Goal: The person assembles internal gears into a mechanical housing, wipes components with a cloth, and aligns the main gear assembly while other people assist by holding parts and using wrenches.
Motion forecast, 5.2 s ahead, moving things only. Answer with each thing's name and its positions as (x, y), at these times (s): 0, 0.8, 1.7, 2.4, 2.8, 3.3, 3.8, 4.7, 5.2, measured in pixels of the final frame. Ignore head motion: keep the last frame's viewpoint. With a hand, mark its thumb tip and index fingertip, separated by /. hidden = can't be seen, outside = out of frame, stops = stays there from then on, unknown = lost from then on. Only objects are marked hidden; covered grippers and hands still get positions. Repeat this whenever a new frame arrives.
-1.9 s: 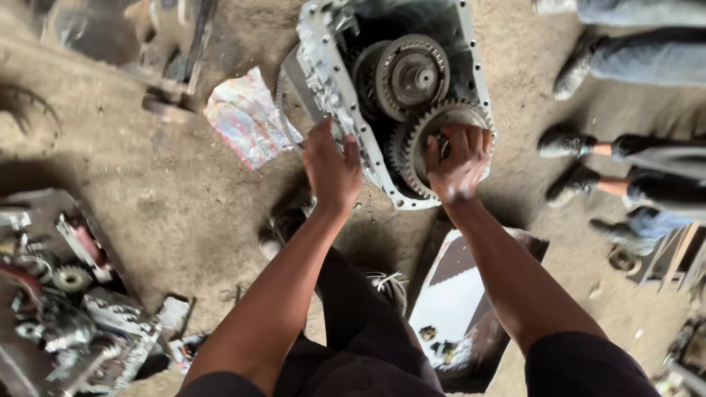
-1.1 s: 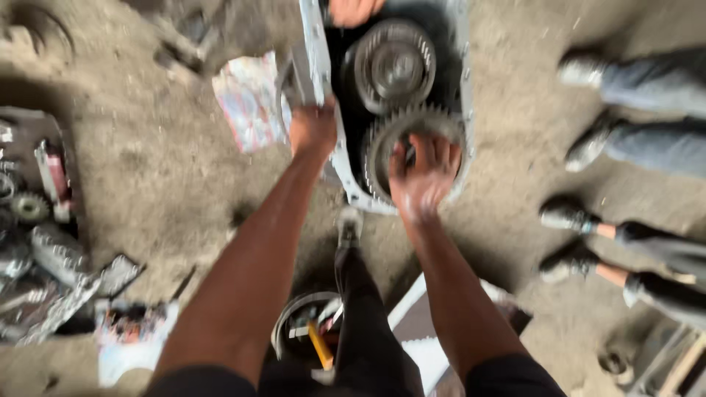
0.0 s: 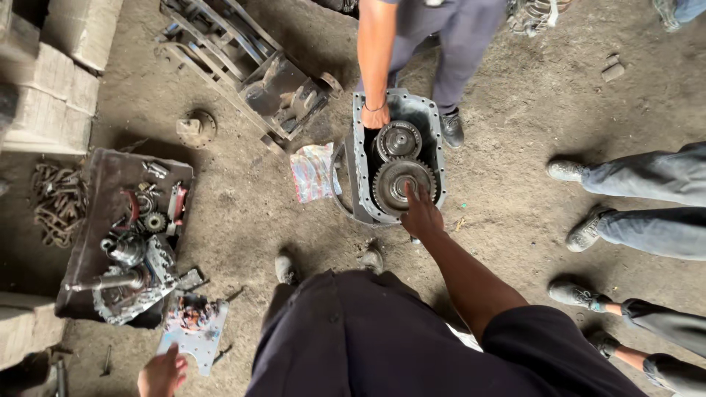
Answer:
multicolored cloth rag: (194, 314) (194, 314) (194, 314) (194, 314) (194, 314) (194, 314) (194, 314) (273, 287) (316, 305)
left hand: (179, 332)/(186, 343) (212, 353)/(212, 360) (162, 209)/(164, 217) (158, 195)/(157, 199) (213, 156)/(204, 155) (297, 152)/(293, 149) (343, 250)/(344, 244) (249, 357)/(282, 355) (272, 304)/(278, 319)
right hand: (403, 216)/(408, 181) (410, 223)/(413, 189) (393, 216)/(414, 203) (406, 277)/(411, 276) outside (167, 366)/(166, 362) (172, 327)/(166, 325) (258, 360)/(264, 359) (236, 343)/(276, 330)

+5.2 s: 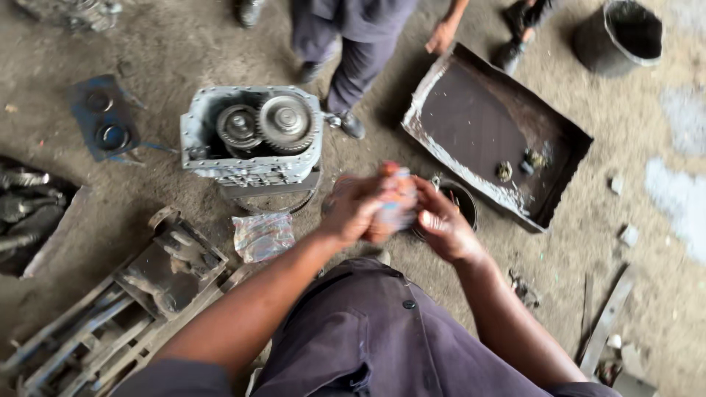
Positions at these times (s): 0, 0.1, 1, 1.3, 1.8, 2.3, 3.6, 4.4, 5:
multicolored cloth rag: (388, 203) (411, 199) (340, 185) (373, 164) (356, 177) (338, 203) (293, 213) (316, 181) (281, 190)
left hand: (386, 188)/(399, 192) (402, 187)/(413, 183) (360, 202)/(346, 177) (390, 222)/(395, 167) (333, 218)/(376, 180) (334, 210)/(323, 176) (287, 188)/(300, 180) (286, 186)/(318, 175) (250, 346)/(365, 195)
right hand: (418, 215)/(408, 192) (410, 200)/(397, 184) (326, 205)/(324, 184) (357, 158)/(341, 160) (385, 169)/(353, 165) (358, 155)/(291, 188) (287, 231)/(289, 223) (306, 177)/(311, 167) (311, 193)/(271, 184)

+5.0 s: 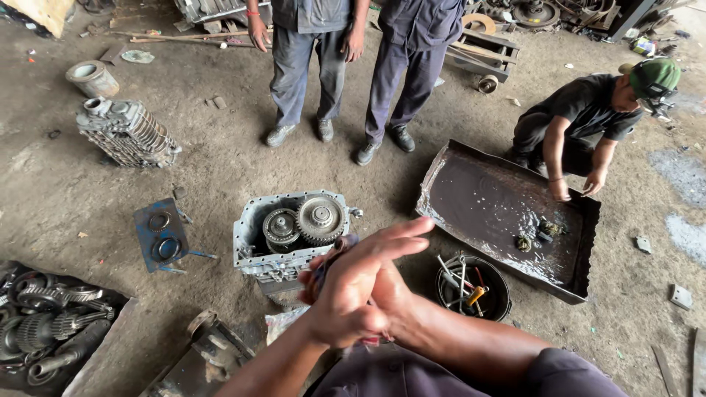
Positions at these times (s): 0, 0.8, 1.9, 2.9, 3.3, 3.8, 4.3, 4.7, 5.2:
multicolored cloth rag: (329, 268) (320, 298) (339, 295) (389, 283) (337, 283) (373, 263) (411, 270) (410, 265) (363, 269)
left hand: (378, 318)/(421, 237) (349, 301)/(341, 277) (340, 305)/(344, 283) (386, 288)/(382, 268) (322, 255)/(332, 274) (377, 302)/(374, 271) (400, 299)/(421, 259) (398, 288)/(415, 255) (348, 281)/(358, 257)
right hand: (367, 258)/(336, 254) (313, 277)/(311, 249) (369, 278)/(349, 261) (355, 280)/(349, 276) (335, 303)/(328, 255) (378, 264)/(367, 258) (418, 273)/(399, 280) (412, 269)/(394, 279) (368, 296)/(372, 249)

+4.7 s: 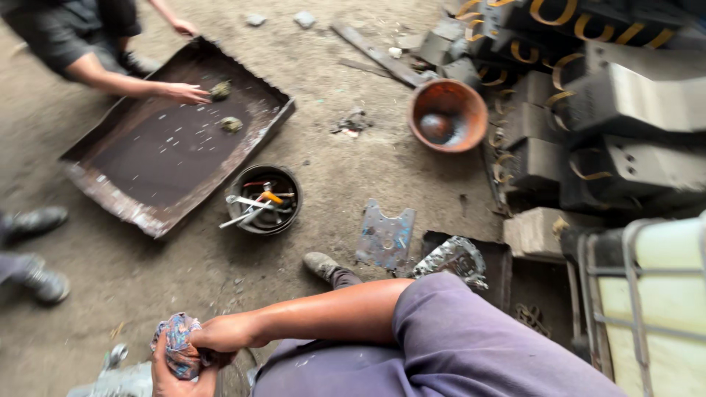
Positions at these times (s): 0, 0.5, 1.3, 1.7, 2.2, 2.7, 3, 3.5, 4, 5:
multicolored cloth rag: (180, 344) outside outside (175, 378) outside outside outside outside (192, 374) outside
left hand: (210, 361)/(166, 338) outside outside/(116, 356) outside outside outside outside outside outside (366, 289)/(358, 290)
right hand: (184, 348)/(197, 366) outside outside (164, 342)/(151, 360) outside outside outside outside (199, 375)/(188, 382) outside

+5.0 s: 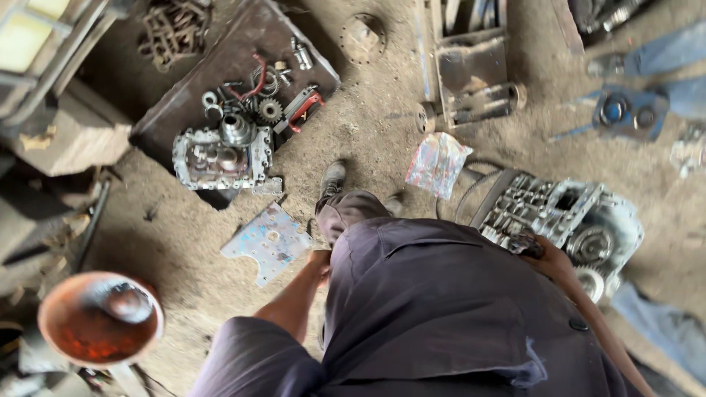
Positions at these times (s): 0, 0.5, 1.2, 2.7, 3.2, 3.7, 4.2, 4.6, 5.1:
multicolored cloth rag: (527, 245) (504, 233) (475, 219) (379, 173) (382, 80) (538, 174) (654, 307) (670, 320) (616, 299)
steel ring gear: (265, 82) (265, 82) (265, 82) (282, 73) (335, 75) (522, 149) (609, 273) (664, 260) outside
left hand: (337, 249)/(345, 253) (364, 260)/(369, 259) (302, 209)/(310, 212) (277, 76)/(278, 76) (341, 80)/(339, 83) (527, 139)/(506, 152) (626, 267)/(609, 265) (671, 241)/(656, 245) outside/(697, 275)
right hand: (513, 253)/(520, 227) (533, 236)/(526, 222) (467, 221)/(471, 219) (374, 174)/(375, 176) (373, 89)/(378, 78) (530, 181)/(540, 172) (630, 318)/(656, 309) (626, 333)/(683, 328) (694, 330)/(640, 281)

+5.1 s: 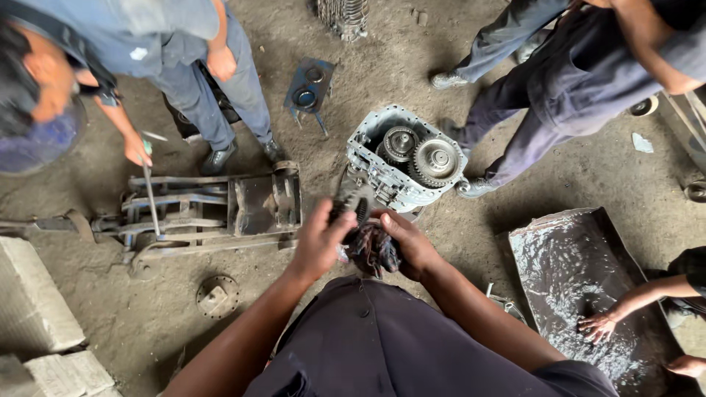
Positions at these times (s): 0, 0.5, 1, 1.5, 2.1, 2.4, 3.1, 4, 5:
multicolored cloth rag: (373, 248) (391, 250) (379, 241) (365, 264) (438, 242) (431, 197) (424, 133) (483, 192) (482, 190)
steel ring gear: (353, 212) (377, 215) (379, 207) (340, 205) (487, 169) (496, 109) (466, 16) (450, 93) (447, 97)
left hand: (350, 215)/(349, 212) (379, 245)/(379, 223) (373, 238)/(362, 210) (335, 222)/(335, 215) (417, 188)/(413, 176) (442, 168)/(411, 132) (431, 118)/(425, 102) (407, 147)/(413, 120) (407, 150)/(411, 122)
right hand: (387, 215)/(369, 216) (399, 212)/(376, 213) (389, 202)/(347, 197) (372, 236)/(368, 228) (443, 220)/(438, 216) (434, 182)/(437, 184) (416, 132)/(425, 126) (480, 182)/(484, 190) (479, 180)/(485, 187)

